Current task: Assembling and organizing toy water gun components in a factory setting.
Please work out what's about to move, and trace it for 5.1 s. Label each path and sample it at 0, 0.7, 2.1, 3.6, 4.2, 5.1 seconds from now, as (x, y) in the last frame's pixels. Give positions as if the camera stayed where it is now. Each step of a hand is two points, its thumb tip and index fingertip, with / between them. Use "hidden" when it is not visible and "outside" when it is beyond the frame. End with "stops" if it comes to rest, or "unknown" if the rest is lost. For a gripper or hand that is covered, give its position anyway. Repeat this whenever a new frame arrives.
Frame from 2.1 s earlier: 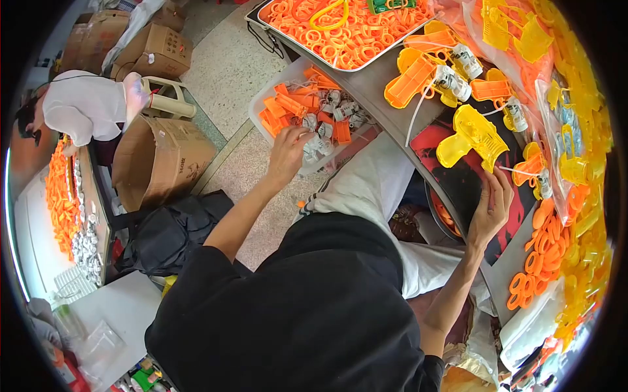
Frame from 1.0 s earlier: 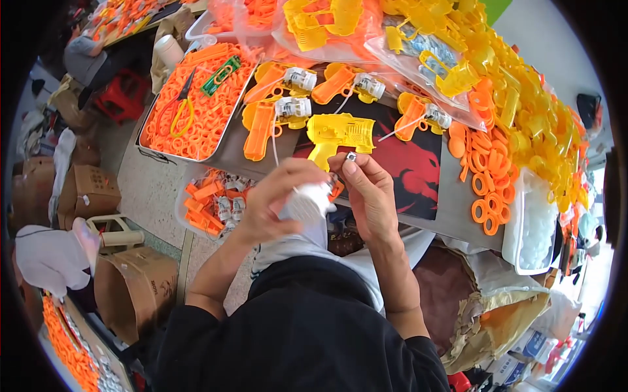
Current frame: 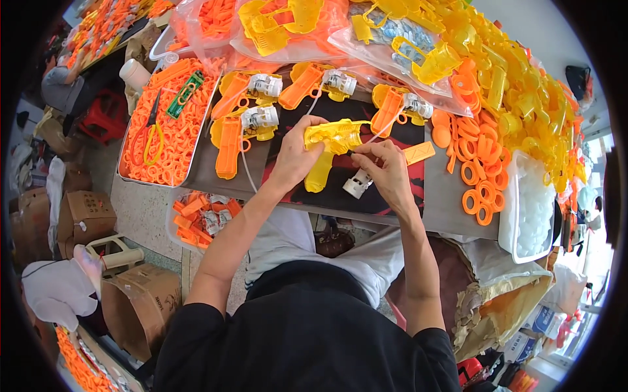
yellow toy gun shell: (332, 137) (344, 138) (357, 139) (339, 136) (331, 131) (343, 132)
white motor pump with tube: (358, 183) (358, 183) (358, 183) (358, 183) (357, 178) (354, 170)
orange battery holder: (417, 153) (417, 153) (417, 153) (411, 160) (402, 156) (322, 165)
left hand: (327, 142)/(327, 125) (332, 139)/(338, 124) (340, 142)/(347, 127) (363, 174)/(358, 163) (366, 160)/(360, 152) (329, 158)/(313, 128)
right hand: (355, 157)/(357, 152) (356, 158)/(364, 157) (359, 154)/(366, 154) (421, 156)/(421, 161) (418, 150)/(414, 155) (345, 195)/(356, 175)

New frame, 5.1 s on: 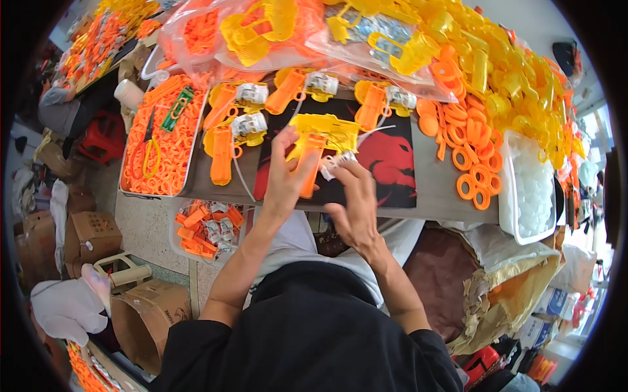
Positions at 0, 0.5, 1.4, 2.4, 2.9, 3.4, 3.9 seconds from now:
yellow toy gun shell: (327, 130) (329, 132) (315, 131) (325, 137) (334, 135) (337, 137) (335, 146)
white motor pump with tube: (337, 164) (335, 165) (343, 166) (343, 166) (346, 160) (360, 151) (351, 136)
orange battery holder: (309, 165) (314, 145) stops
left hand: (315, 156)/(298, 130) (309, 160)/(307, 130) (315, 159)/(311, 133) (315, 155)/(312, 146) (332, 142)/(334, 136) (334, 150)/(333, 144) (327, 148)/(325, 137)
right hand: (333, 191)/(342, 170) (337, 162)/(359, 159) (336, 134)/(332, 128) (338, 146)/(339, 143) (344, 178)/(341, 152) (367, 140)/(373, 139) (367, 123)/(360, 149)

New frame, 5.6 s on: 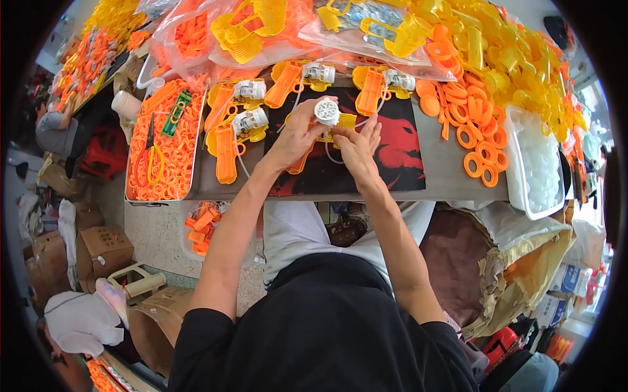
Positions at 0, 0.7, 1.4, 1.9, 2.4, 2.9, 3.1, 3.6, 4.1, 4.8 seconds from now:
yellow toy gun shell: (339, 127) (341, 127) (342, 125) (343, 126) (339, 136) (337, 130) (336, 126) (332, 125) (324, 126) (322, 146)
white motor pump with tube: (327, 113) (330, 115) (330, 116) (333, 116) (335, 121) (323, 118) (323, 113) (332, 110) (329, 114) (334, 138)
orange battery holder: (299, 160) (299, 161) (298, 162) (299, 163) (298, 165) (296, 155) (294, 151) (292, 151) (285, 154) (291, 167)
left hand: (327, 124)/(331, 100) (328, 124)/(332, 103) (330, 126)/(333, 103) (332, 126)/(335, 102) (333, 132)/(339, 106) (322, 127)/(324, 101) (314, 123)/(320, 97) (320, 124)/(330, 98) (320, 123)/(327, 101) (321, 146)/(329, 128)
right hand: (332, 136)/(331, 130) (332, 135)/(334, 132) (335, 136)/(333, 133) (328, 139)/(331, 133) (353, 204)/(346, 209) (335, 151)/(360, 102) (333, 146)/(355, 94) (331, 139)/(352, 89) (320, 140)/(349, 90) (409, 126)/(411, 119)

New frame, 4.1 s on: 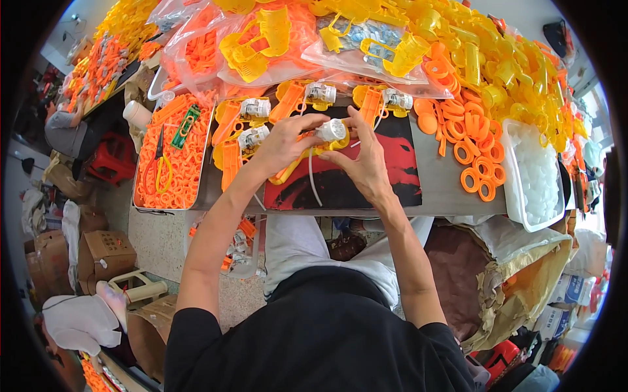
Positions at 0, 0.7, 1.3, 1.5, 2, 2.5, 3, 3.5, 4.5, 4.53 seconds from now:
yellow toy gun shell: (326, 143) (329, 161) (336, 152) (321, 149) (320, 148) (314, 147) (312, 142) (300, 138) (413, 137) (414, 133)
white motor pump with tube: (331, 131) (336, 155) (342, 142) (336, 144) (336, 144) (336, 144) (327, 140) (327, 141) (432, 136) (434, 131)
orange battery holder: (289, 169) (296, 180) (305, 175) (303, 166) (307, 166) (305, 172) hidden hidden (412, 154) (414, 149)
orange ring trigger: hidden hidden (443, 115) (383, 165) (322, 168) (316, 163) (310, 162) hidden hidden hidden
left hand: (323, 139)/(329, 119) (323, 162)/(331, 145) (327, 139)/(333, 128) (304, 146)/(306, 135) (310, 151)/(309, 132) (322, 154)/(311, 138) (316, 147)/(313, 135) (326, 165)/(324, 155) (362, 144)/(370, 122) (363, 142)/(371, 120)
right hand: (322, 156)/(350, 109) (408, 143)/(410, 136) (438, 116)/(438, 111) (389, 172)/(388, 168) (325, 180)/(328, 167) (334, 180)/(323, 164) (344, 148)/(343, 124) (335, 152)/(334, 133) (419, 147)/(421, 127) (421, 141)/(424, 121)

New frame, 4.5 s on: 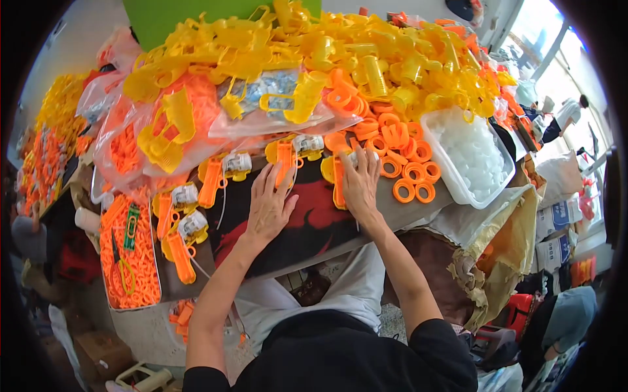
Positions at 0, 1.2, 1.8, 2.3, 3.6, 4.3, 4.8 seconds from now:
yellow toy gun shell: (334, 170) (346, 143) stops
white motor pump with tube: (353, 160) (364, 135) stops
orange battery holder: (339, 184) (344, 154) stops
yellow toy gun shell: hidden hidden hidden (436, 84) (233, 196) (234, 208) (234, 208)
white motor pump with tube: hidden hidden hidden hidden hidden (207, 320) (164, 341)
right hand: (346, 171)/(342, 152) (434, 83)/(434, 79) (406, 90)/(409, 101) (429, 87)/(439, 93) (254, 231)/(241, 211) (250, 226)/(235, 208) (236, 282)/(218, 278)

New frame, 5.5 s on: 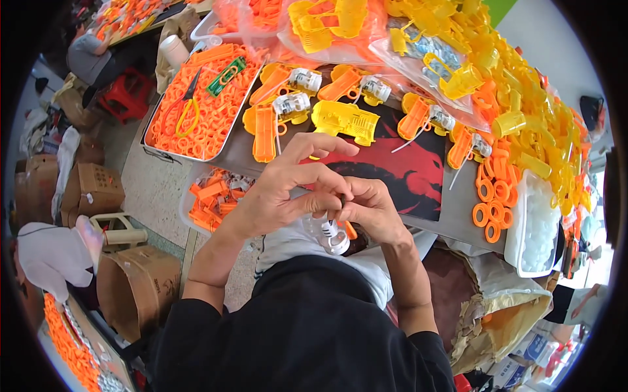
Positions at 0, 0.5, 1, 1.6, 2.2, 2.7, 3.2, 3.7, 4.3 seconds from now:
yellow toy gun shell: (344, 122) (344, 122) (360, 131) (378, 133) (353, 126) (355, 121) (346, 122) stops
white motor pump with tube: (331, 235) (470, 185) (398, 153) (390, 153) (390, 153) (387, 130) (385, 136) (375, 149) (382, 153)
orange battery holder: (348, 229) (425, 194) (440, 162) (440, 162) (440, 162) (428, 154) (428, 160) (431, 129) (348, 150)
left hand: (339, 209)/(346, 190) (326, 117)/(324, 97) (346, 130)/(353, 112) (357, 133)/(371, 117) (348, 138)/(348, 130) (356, 133)/(352, 125) (375, 139)/(381, 122) (363, 150)/(373, 137) (353, 169)/(332, 146)
right hand: (334, 213)/(329, 206) (465, 168)/(456, 167) (381, 145)/(382, 144) (379, 148)/(385, 148) (382, 142)/(387, 134) (425, 168)/(434, 153) (434, 166)/(438, 142) (440, 141)/(442, 125) (407, 141)/(418, 121)

